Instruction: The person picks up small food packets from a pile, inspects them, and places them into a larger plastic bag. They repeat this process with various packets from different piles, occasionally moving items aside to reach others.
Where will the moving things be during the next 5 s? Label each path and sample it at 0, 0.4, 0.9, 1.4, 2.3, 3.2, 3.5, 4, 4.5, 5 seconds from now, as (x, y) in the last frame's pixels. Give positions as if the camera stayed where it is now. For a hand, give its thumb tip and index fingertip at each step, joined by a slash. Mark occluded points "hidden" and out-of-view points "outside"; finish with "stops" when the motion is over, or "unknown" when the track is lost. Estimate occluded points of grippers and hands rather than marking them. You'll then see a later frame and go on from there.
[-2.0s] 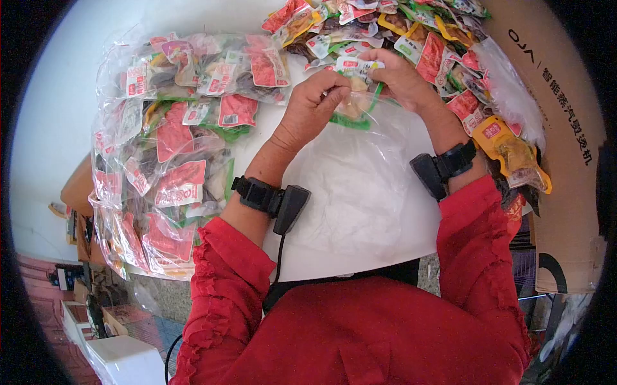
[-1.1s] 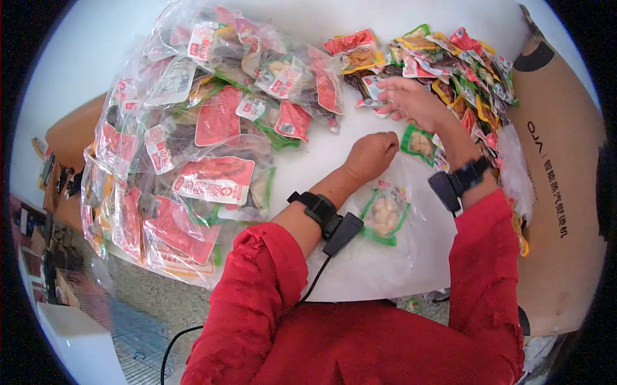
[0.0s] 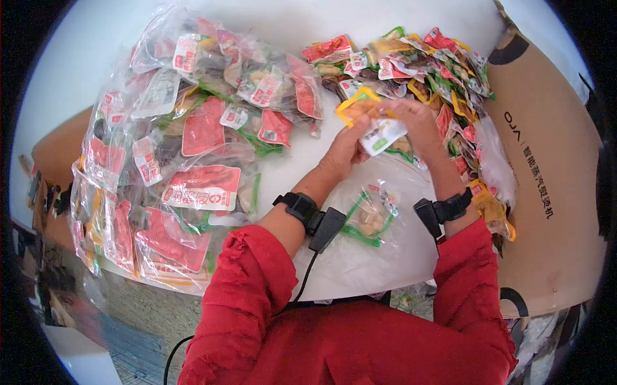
yellow-edged food packet: (370, 120) (368, 127) (367, 120) (372, 121) (389, 136) (370, 117) (368, 118) (365, 118) (371, 120) (382, 129)
left hand: (365, 119)/(376, 126) (371, 127)/(372, 127) (368, 128)/(370, 133) (349, 116)/(361, 123) (386, 155)/(383, 164) (369, 127)/(370, 132) (373, 130)/(367, 116) (373, 143)/(373, 131) (376, 149)/(368, 116) (367, 161)/(373, 120)
right hand: (397, 101)/(386, 105) (388, 131)/(374, 127) (400, 127)/(389, 119) (406, 122)/(396, 122) (405, 126)/(391, 127) (392, 129)/(385, 126) (395, 127)/(387, 123) (392, 132)/(381, 120) (391, 133)/(376, 124) (386, 136)/(369, 131)

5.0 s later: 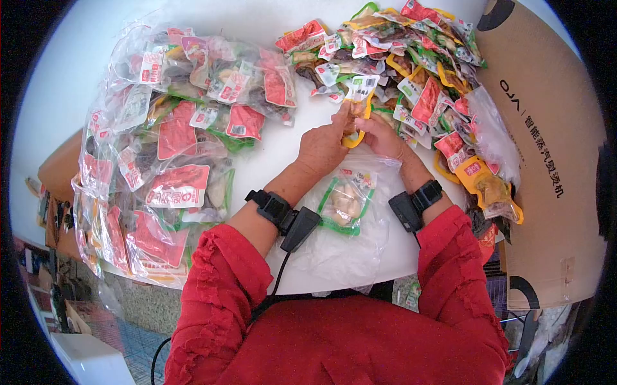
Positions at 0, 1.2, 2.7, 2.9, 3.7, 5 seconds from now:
left hand: (344, 145)/(344, 101) (337, 118)/(340, 121) (336, 126)/(335, 122) (336, 126)/(335, 122) (336, 127)/(334, 124) (343, 120)/(346, 130)
right hand: (358, 116)/(342, 114) (368, 106)/(358, 100) (367, 106)/(358, 100) (367, 106)/(358, 100) (367, 105)/(358, 102) (394, 91)/(393, 87)

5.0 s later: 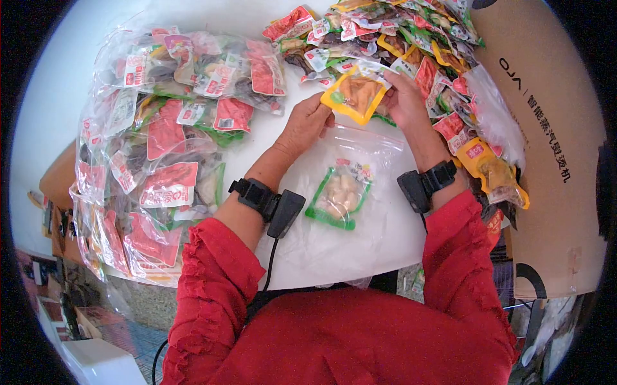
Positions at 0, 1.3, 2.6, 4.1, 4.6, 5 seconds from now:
clear zip-top plastic bag: (347, 188) (330, 184) (324, 183) (329, 181) stops
yellow-edged food packet: (359, 91) (307, 212) stops
left hand: (332, 105)/(337, 115) (342, 110)/(338, 111) (338, 117)/(339, 121) (335, 113)/(334, 117) stops
right hand: (386, 72)/(384, 68) (344, 136)/(340, 142) (345, 128)/(338, 133) (345, 122)/(340, 133) (343, 120)/(337, 128) (344, 117)/(340, 125)

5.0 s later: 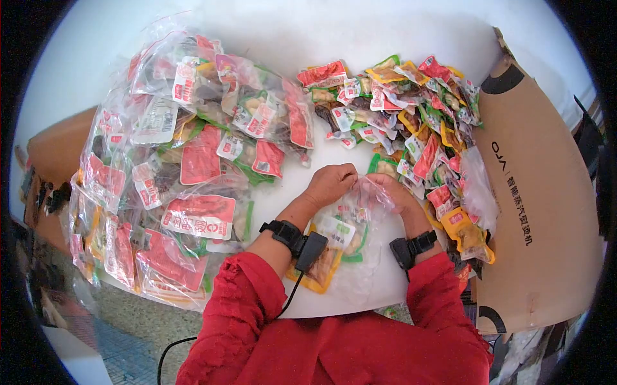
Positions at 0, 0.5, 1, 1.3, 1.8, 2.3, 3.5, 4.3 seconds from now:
clear zip-top plastic bag: (343, 233) (346, 231) (347, 232) (349, 253) stops
green-edged food packet with white top: (388, 64) (385, 64) (391, 25) (373, 140) (371, 173) (364, 176) (362, 181) (362, 182)
left hand: (355, 178)/(353, 177) (358, 179)/(352, 178) (353, 171)/(353, 171) (354, 160)/(361, 161) (374, 184)/(376, 175) (375, 184)/(378, 180) (369, 177)/(370, 186) (361, 166)/(365, 181)
right hand: (364, 183)/(357, 188) (388, 48)/(387, 46) (414, 37)/(414, 36) (397, 148)/(394, 149) (392, 174)/(384, 169) (391, 176)/(384, 173) (389, 175)/(383, 179) (389, 174)/(381, 179)

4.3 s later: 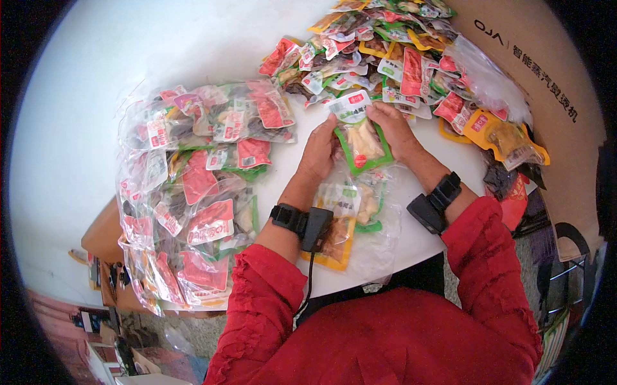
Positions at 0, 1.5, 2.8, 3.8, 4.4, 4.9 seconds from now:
green-edged food packet with white top: (360, 132) (358, 134) (359, 136) (358, 135) (365, 123) (368, 119)
left hand: (330, 115)/(345, 128) (329, 113)/(349, 115) (338, 119)/(350, 127) (331, 114)/(350, 117) (362, 138)/(366, 136) (363, 136)/(368, 137)
right hand: (367, 108)/(364, 117) (369, 109)/(363, 113) (369, 109)/(365, 115) (368, 110)/(363, 115) (375, 102)/(368, 105) (382, 98)/(373, 101)

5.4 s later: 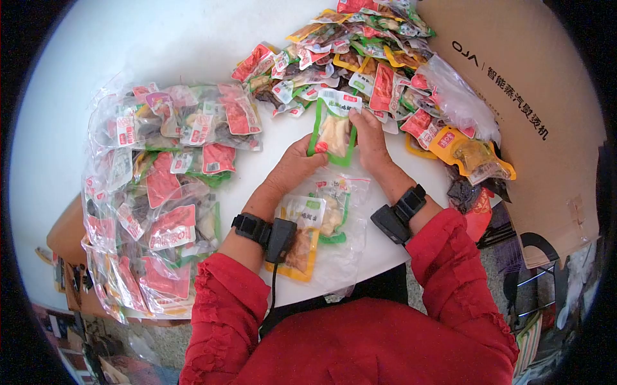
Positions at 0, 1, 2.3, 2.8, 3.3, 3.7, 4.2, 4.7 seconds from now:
clear zip-top plastic bag: (326, 223) (326, 223) (316, 215) (311, 222) (298, 230) (302, 231) (303, 234) (298, 218)
green-edged food packet with white top: (335, 127) (330, 117) (330, 142) (319, 168) (324, 188) (323, 222) (317, 247) (313, 236)
left hand: (329, 155)/(331, 142) (310, 131)/(318, 129) (310, 132)/(301, 134) (319, 147)/(306, 145) (322, 132)/(311, 133) (317, 127)/(308, 133) (318, 133)/(314, 138) (290, 123)/(291, 130)
right hand: (353, 111)/(345, 117) (352, 108)/(347, 115) (335, 128)/(335, 130) (331, 149)/(325, 146) (329, 160)/(320, 151) (331, 172)/(323, 171) (332, 184)/(323, 196) (326, 143)/(315, 157)

